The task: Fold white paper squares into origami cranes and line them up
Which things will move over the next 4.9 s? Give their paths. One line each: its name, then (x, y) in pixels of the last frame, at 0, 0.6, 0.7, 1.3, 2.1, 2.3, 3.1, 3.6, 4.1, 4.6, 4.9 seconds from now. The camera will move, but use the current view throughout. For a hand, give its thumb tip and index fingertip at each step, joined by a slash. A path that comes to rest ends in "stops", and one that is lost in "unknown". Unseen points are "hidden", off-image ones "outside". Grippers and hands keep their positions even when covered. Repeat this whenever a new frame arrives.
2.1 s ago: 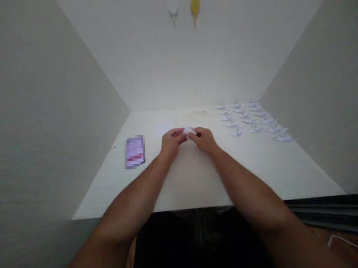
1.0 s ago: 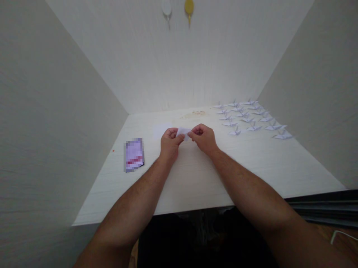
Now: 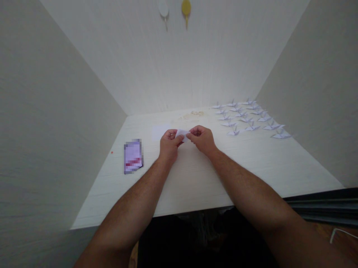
left hand: (185, 136)/(178, 133) (186, 136)/(180, 134) (186, 135)/(181, 135) (185, 134)/(183, 136) (182, 132)/(180, 135) (182, 132)/(180, 135) (182, 132)/(180, 134) (184, 133)/(182, 134) (185, 133)/(183, 136) (185, 134)/(181, 138) (185, 135)/(181, 140)
right hand: (186, 134)/(189, 134) (187, 136)/(190, 137) (187, 135)/(190, 137) (187, 136)/(192, 140) (187, 136)/(190, 140) (187, 137)/(191, 140) (186, 138)/(191, 142) (186, 140)/(193, 143) (185, 143)/(192, 146) (186, 140)/(193, 143) (186, 140)/(193, 143)

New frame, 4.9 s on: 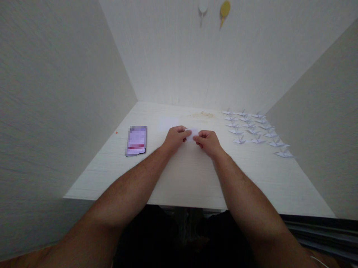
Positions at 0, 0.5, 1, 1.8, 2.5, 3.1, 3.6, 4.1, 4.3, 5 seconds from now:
left hand: (193, 132)/(187, 136) (191, 130)/(186, 133) (192, 131)/(190, 129) (195, 132)/(191, 135) (195, 134)/(192, 136) (192, 132)/(189, 135) (191, 132)/(190, 133) (193, 134)/(190, 137) (194, 136)/(191, 139) (197, 142)/(193, 145)
right hand: (193, 137)/(198, 141) (194, 137)/(192, 134) (197, 130)/(200, 132) (193, 132)/(196, 135) (197, 131)/(196, 133) (195, 134)/(197, 138) (193, 138)/(195, 141) (199, 133)/(200, 136) stops

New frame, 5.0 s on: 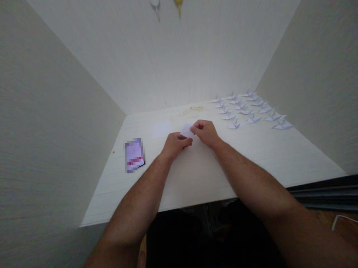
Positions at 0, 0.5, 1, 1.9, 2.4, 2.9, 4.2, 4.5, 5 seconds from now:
left hand: (192, 140)/(189, 143) (186, 132)/(184, 134) (183, 129)/(179, 132) (188, 134)/(182, 130) (184, 133)/(181, 129) (185, 131)/(183, 130) (181, 132)/(182, 134) (181, 133)/(181, 136) (180, 133)/(179, 135)
right hand: (191, 128)/(193, 131) (190, 130)/(192, 133) (190, 127)/(192, 126) (191, 129)/(190, 129) (189, 129)/(190, 125) (188, 130)/(189, 129) (189, 131)/(187, 130) (189, 131)/(186, 130) (188, 133)/(188, 133)

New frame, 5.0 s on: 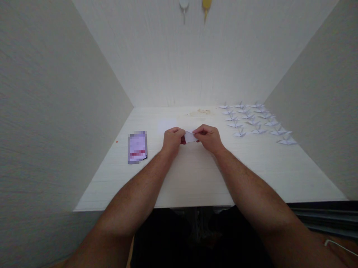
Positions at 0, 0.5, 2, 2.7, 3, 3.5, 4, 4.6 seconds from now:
left hand: (185, 133)/(184, 135) (186, 132)/(185, 134) (193, 133)/(190, 133) (192, 133)/(189, 127) (191, 133)/(188, 127) (192, 132)/(188, 127) (192, 132)/(188, 126) (194, 133)/(190, 133)

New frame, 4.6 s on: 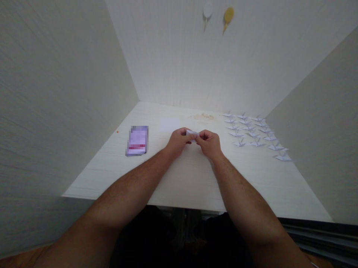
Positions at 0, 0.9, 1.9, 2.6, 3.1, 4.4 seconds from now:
left hand: (197, 136)/(193, 135) (195, 134)/(192, 134) (197, 136)/(193, 135) (197, 136)/(193, 135) (191, 130)/(188, 132) (192, 130)/(188, 134)

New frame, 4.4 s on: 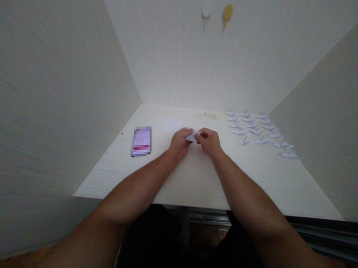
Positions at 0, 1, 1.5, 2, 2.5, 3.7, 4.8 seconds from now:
left hand: (194, 129)/(190, 133) (199, 138)/(195, 140) (197, 134)/(190, 138) (192, 130)/(186, 137) (192, 130)/(187, 137) (197, 137)/(192, 141) (198, 140)/(193, 143)
right hand: (194, 134)/(197, 138) (200, 134)/(201, 137) (201, 130)/(203, 128) (199, 135)/(198, 132) (199, 135)/(197, 130) (199, 137)/(202, 137) (200, 137)/(202, 138)

